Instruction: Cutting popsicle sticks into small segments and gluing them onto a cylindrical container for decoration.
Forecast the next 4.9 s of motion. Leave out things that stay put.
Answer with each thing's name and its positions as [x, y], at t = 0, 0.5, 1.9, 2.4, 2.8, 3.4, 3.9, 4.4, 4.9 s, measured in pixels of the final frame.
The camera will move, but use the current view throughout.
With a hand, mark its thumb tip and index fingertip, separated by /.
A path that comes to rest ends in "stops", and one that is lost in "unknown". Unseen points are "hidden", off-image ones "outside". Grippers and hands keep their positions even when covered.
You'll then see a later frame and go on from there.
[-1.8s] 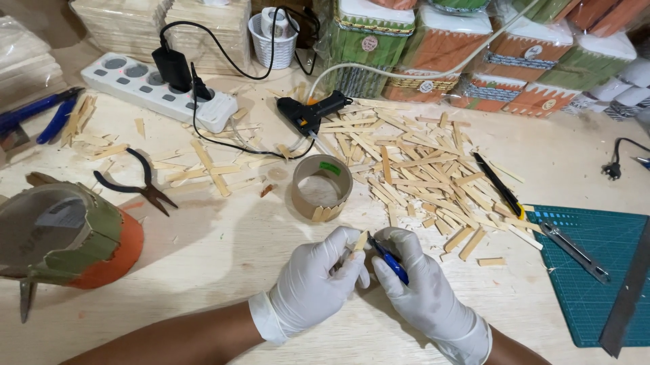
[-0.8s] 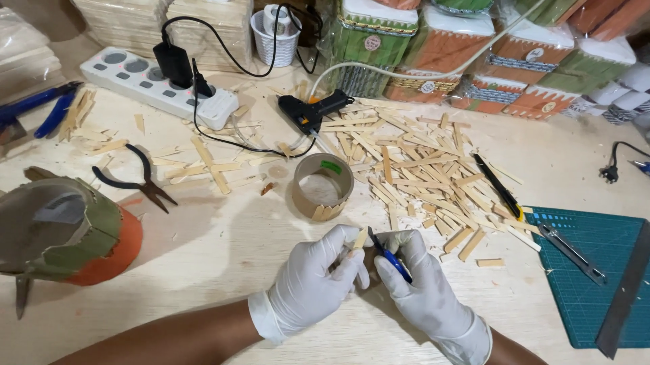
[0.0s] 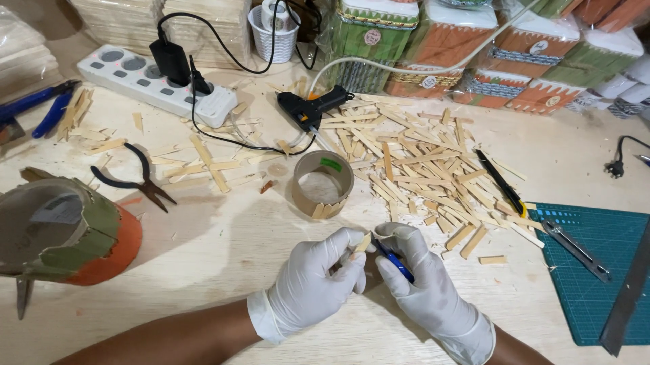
pointed popsicle stick piece: [363, 244] [366, 252] [366, 245] [368, 244] [364, 241] [368, 240] [257, 142] hidden hidden
blue-handled flush cutters: [394, 261] [400, 262] [388, 241] stops
black hot glue gun: [311, 106] [311, 106] [311, 106] [311, 106] [311, 106] [311, 106] [311, 106] [311, 106] [343, 72]
left hand: [359, 259]/[369, 247] [363, 265]/[373, 252] [365, 247]/[370, 235] [368, 250]/[379, 226] [366, 246]/[374, 231] [353, 236]/[363, 230] [256, 137]/[251, 127] [257, 139]/[253, 132] [256, 133]/[253, 126]
right hand: [383, 262]/[382, 232] [387, 259]/[392, 261] [379, 262]/[372, 261] [377, 263]/[378, 264] [385, 261]/[381, 243] [380, 253]/[382, 250] [374, 190]/[373, 177] [317, 112]/[308, 98] [345, 90]/[349, 83]

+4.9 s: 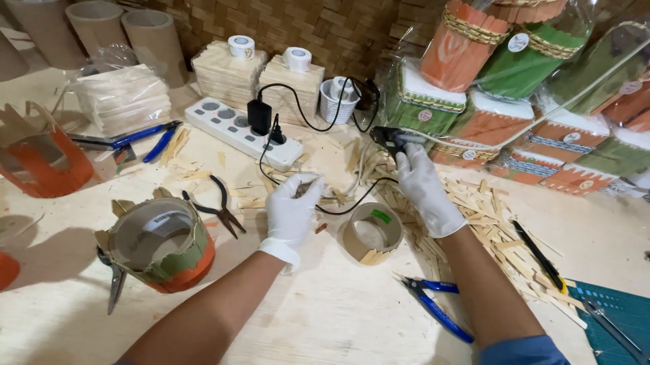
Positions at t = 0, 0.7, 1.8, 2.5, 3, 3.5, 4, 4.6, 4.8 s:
pointed popsicle stick piece: hidden [324, 179] [322, 183] [321, 183] [322, 182] [321, 183] [322, 181] [310, 176] [315, 179]
black hot glue gun: [394, 140] [373, 166] [364, 175] [365, 175] [363, 174] [362, 176] [364, 174] [364, 164] [361, 168]
left hand: [323, 183]/[321, 178] [314, 180]/[313, 181] [314, 182]/[315, 185] [317, 182]/[318, 185] [315, 182]/[315, 184] [315, 183]/[316, 187] [312, 182]/[311, 185] [301, 175]/[301, 180] [308, 178]/[308, 181]
right hand: [400, 156]/[402, 150] [367, 183]/[377, 188] [356, 189]/[362, 184] [361, 191]/[368, 188] [356, 193]/[365, 191] [357, 194]/[366, 190] [364, 186]/[381, 185] [380, 174]/[381, 158] [387, 176]/[368, 153]

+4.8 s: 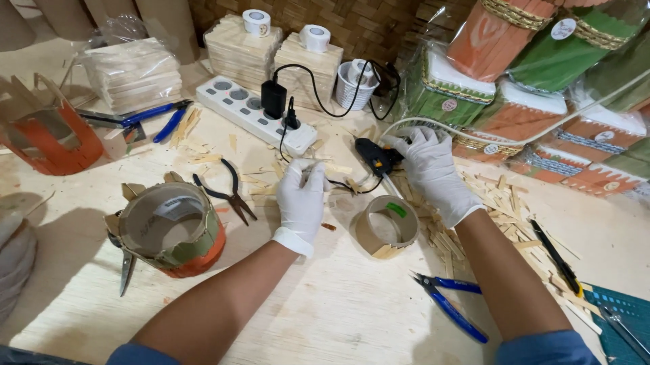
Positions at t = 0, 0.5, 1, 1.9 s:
pointed popsicle stick piece: [330, 167] [409, 233] [467, 349] [511, 346]
short cardboard cylinder with green label: [387, 227] [387, 227] [387, 227] [405, 244]
left hand: [323, 166]/[323, 169] [403, 217]/[399, 216] [469, 341]/[466, 334] [371, 255]/[394, 251]
right hand: [403, 167]/[385, 142] [440, 234]/[421, 228] [472, 362]/[462, 344] outside/[507, 351]

